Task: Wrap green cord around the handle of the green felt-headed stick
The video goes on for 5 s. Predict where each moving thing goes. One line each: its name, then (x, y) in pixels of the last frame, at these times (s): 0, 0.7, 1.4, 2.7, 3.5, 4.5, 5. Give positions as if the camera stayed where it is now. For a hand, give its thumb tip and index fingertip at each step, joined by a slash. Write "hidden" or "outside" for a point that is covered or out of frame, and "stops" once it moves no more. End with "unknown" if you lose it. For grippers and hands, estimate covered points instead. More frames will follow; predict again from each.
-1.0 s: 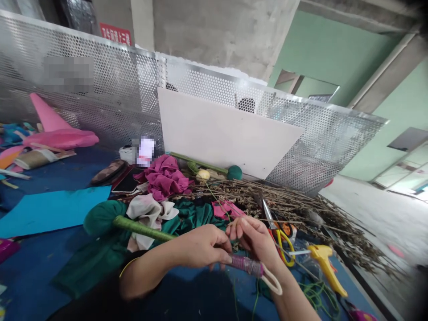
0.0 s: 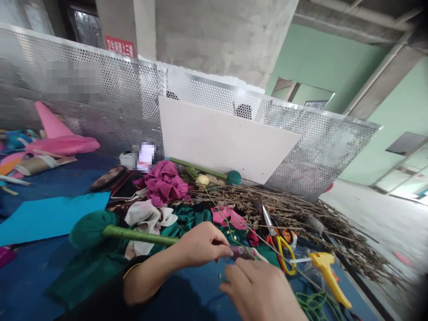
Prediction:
green felt-headed stick: (167, 241) (158, 230) (166, 237) (163, 233) (169, 239) (164, 234) (162, 236)
thin green cord: (246, 252) (218, 253) (231, 237) (224, 247) (235, 271) (231, 245) (240, 260)
left hand: (230, 253)/(227, 260) (223, 228)/(223, 228) (225, 252)/(226, 250) (227, 242)/(223, 244) (224, 264)/(224, 256) (229, 239)/(232, 238) (228, 242)/(223, 245)
right hand: (222, 275)/(234, 288) (222, 256)/(219, 239) (232, 235)/(239, 245) (227, 254)/(222, 263) (225, 237)/(231, 249) (240, 256)/(228, 250) (231, 240)/(233, 253)

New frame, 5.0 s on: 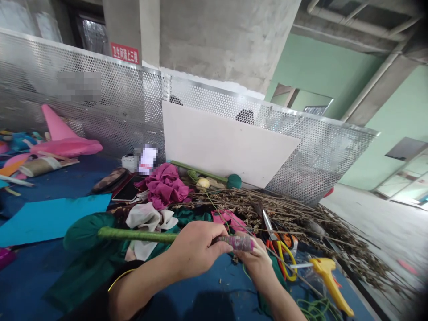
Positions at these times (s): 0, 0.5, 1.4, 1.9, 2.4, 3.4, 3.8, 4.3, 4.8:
green felt-headed stick: (164, 238) (174, 244) (163, 233) (169, 241) (172, 247) (153, 236) (168, 245) (161, 237) (160, 242)
thin green cord: (241, 264) (237, 254) (235, 248) (244, 283) (234, 249) (240, 270) (237, 252) (234, 249) (243, 277)
left hand: (230, 246)/(225, 249) (233, 262)/(224, 280) (224, 233)/(229, 237) (228, 255)/(225, 266) (228, 272)/(223, 289) (222, 245)/(225, 246) (230, 265)/(224, 278) (229, 242)/(229, 246) (228, 253)/(227, 262)
right hand: (232, 243)/(234, 257) (233, 245)/(240, 256) (241, 261)/(237, 274) (230, 242)/(237, 255) (235, 250)/(242, 263) (228, 242)/(231, 258) (235, 245)/(240, 256) (237, 258)/(236, 268) (229, 246)/(233, 266)

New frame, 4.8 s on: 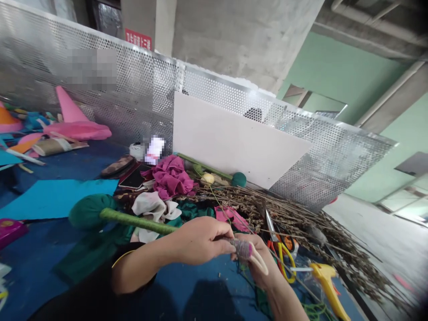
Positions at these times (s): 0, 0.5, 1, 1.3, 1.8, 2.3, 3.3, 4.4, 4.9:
green felt-headed stick: (166, 230) (168, 233) (157, 224) (158, 227) (168, 233) (157, 224) (154, 224) (149, 226) (150, 223)
thin green cord: (245, 273) (238, 249) (234, 244) (240, 276) (258, 286) (238, 243) (240, 269) (238, 245) (231, 241)
left hand: (233, 248)/(231, 256) (233, 258)/(230, 268) (231, 234)/(234, 232) (228, 243)/(232, 245) (231, 263)/(230, 272) (230, 236)/(231, 239) (226, 242)/(226, 246) (231, 233)/(233, 232) (227, 230)/(232, 229)
right hand: (233, 241)/(235, 261) (241, 243)/(242, 261) (236, 253)/(235, 272) (229, 243)/(227, 257) (235, 241)/(239, 254) (242, 250)/(240, 259) (236, 234)/(233, 248) (243, 257)/(239, 268) (235, 248)/(228, 259)

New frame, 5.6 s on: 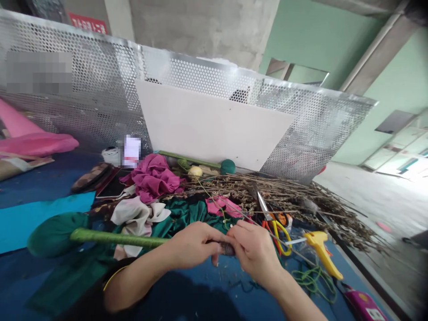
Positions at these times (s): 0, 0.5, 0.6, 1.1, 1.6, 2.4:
green felt-headed stick: (140, 241) (119, 239) (119, 238) (132, 240) (140, 243) (115, 244)
thin green cord: (231, 234) (225, 234) (221, 235) (242, 268) (242, 270) (224, 239)
left hand: (220, 250)/(220, 265) (214, 222)/(217, 217) (212, 222)/(215, 219) (220, 243)/(214, 251) (228, 267)/(212, 266) (219, 232)/(217, 230)
right hand: (231, 232)/(232, 249) (231, 244)/(229, 255) (223, 242)/(223, 257) (221, 229)/(228, 239) (224, 225)/(227, 239) (226, 250)/(224, 248)

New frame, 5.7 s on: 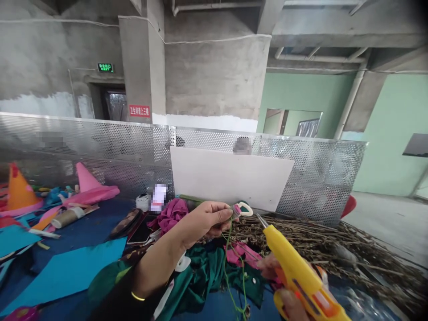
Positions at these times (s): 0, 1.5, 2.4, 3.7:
green felt-headed stick: (175, 251) (185, 250) stops
thin green cord: (229, 284) (235, 274) stops
yellow hot glue gun: (299, 272) (274, 273) (276, 273) (269, 273)
left hand: (237, 212)/(234, 223) (244, 218)/(242, 230) (242, 219)/(245, 224) (242, 217)/(243, 224)
right hand: (271, 274)/(267, 258) (257, 278)/(258, 274) (258, 277)/(261, 276) (253, 279)/(256, 274)

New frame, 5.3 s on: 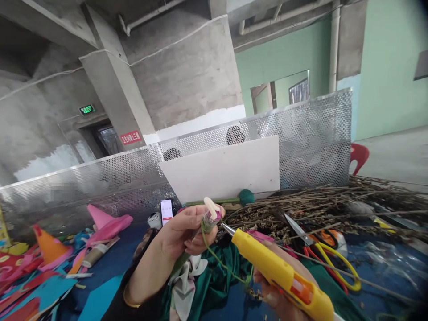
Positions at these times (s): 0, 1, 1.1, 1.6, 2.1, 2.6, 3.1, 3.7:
yellow hot glue gun: (278, 270) (281, 272) (282, 268) (271, 274) (275, 273) (273, 277) (271, 277) (268, 278)
right hand: (264, 299)/(254, 282) (269, 293)/(262, 283) (271, 288)/(264, 285) (257, 291)/(259, 281) (264, 296)/(262, 282) (262, 292)/(264, 287) (255, 289)/(260, 283) (255, 288)/(256, 277)

